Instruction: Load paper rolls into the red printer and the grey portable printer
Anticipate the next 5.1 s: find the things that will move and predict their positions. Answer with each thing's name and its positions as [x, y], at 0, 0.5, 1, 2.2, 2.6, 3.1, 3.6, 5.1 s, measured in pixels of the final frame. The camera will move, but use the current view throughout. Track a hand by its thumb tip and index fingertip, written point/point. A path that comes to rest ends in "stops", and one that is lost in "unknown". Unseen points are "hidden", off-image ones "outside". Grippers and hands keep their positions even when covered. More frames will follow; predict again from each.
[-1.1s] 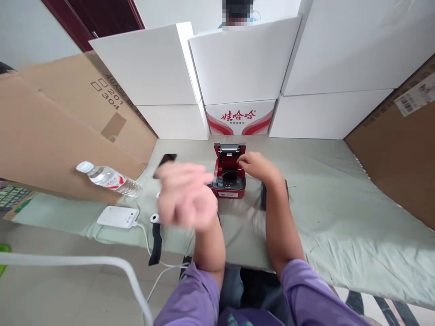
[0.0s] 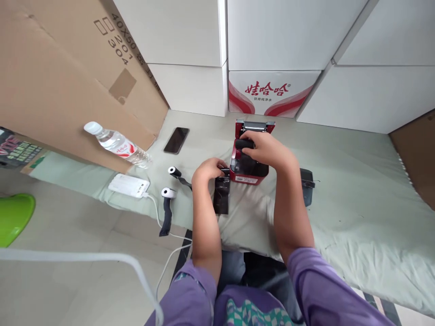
black paper roll with glossy tail: [222, 175] [206, 210] [201, 207] [246, 150] [246, 154] [244, 158] [249, 158] hidden
black paper roll with white core: [245, 144] [216, 138] [202, 172] stops
left hand: [223, 176]/[227, 171] [210, 213]/[205, 201] [205, 211]/[202, 201] [237, 146]/[235, 144] [236, 149]/[236, 147] [235, 149]/[236, 147] [237, 134]/[236, 131] [301, 143]/[307, 138]
right hand: [247, 149]/[239, 142] [212, 148]/[210, 135] [200, 173]/[201, 157] [254, 153]/[246, 147] [257, 154]/[248, 151] [254, 154]/[249, 153] [269, 120]/[263, 118] [326, 152]/[314, 152]

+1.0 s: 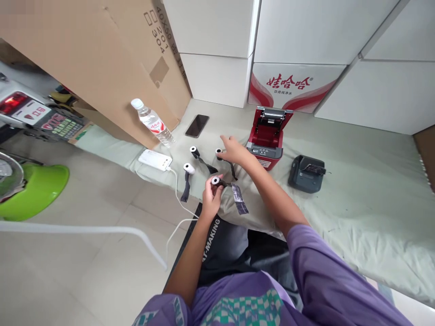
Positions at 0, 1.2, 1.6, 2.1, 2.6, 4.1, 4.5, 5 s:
black paper roll with glossy tail: [217, 183] [263, 136] [263, 140] [260, 145] [265, 143] hidden hidden hidden
left hand: [221, 185]/[218, 178] [255, 130]/[253, 130] [254, 134]/[254, 134] [253, 134]/[253, 134] [257, 120]/[256, 118] [318, 122]/[324, 119] [290, 172]/[294, 166] [287, 174]/[292, 169]
right hand: [219, 154]/[220, 140] [271, 139]/[263, 134] [273, 140]/[264, 138] [269, 141]/[265, 141] [289, 107]/[283, 106] [340, 143]/[328, 143] [335, 144]/[321, 147] [334, 146]/[321, 148]

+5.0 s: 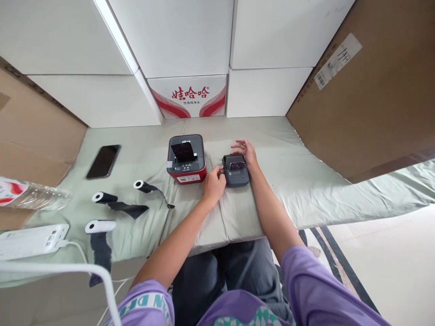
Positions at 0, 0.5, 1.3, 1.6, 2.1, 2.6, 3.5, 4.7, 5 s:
left hand: [221, 176]/[224, 168] [219, 176]/[225, 168] [220, 174]/[221, 161] [219, 174]/[220, 163] [221, 172]/[220, 165] [221, 173]/[220, 166] [226, 165]/[228, 166] [224, 162]/[228, 166] [228, 167]/[228, 159]
right hand: [244, 138]/[237, 142] [251, 137]/[241, 141] [251, 139]/[242, 140] [250, 138]/[241, 141] [249, 136]/[241, 140] [250, 135]/[242, 140] [252, 133]/[239, 140] stops

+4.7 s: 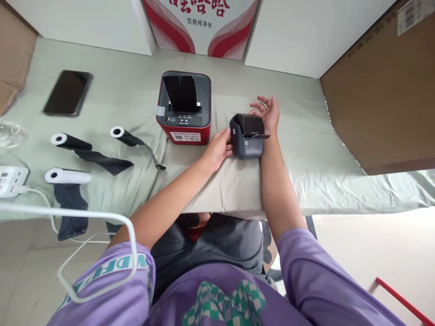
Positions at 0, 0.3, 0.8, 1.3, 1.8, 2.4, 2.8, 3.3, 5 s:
black paper roll with short tail: hidden hidden hidden hidden hidden [254, 127] [254, 124] [251, 122] [102, 121]
left hand: [236, 124]/[238, 130] [240, 131]/[240, 121] [232, 130]/[239, 123] [243, 127]/[240, 101] [237, 132]/[238, 109] [243, 135]/[248, 113] [247, 127]/[254, 127] [245, 127]/[248, 129] [69, 120]/[53, 115]

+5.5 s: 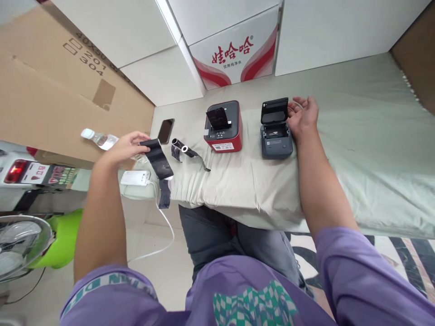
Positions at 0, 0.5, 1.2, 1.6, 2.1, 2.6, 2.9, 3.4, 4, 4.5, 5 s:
grey portable printer: [276, 134] [276, 134] [276, 134] [281, 134] [278, 143] stops
black paper roll with long tail: [150, 146] [204, 139] [276, 129] [281, 126] hidden hidden hidden hidden hidden hidden hidden

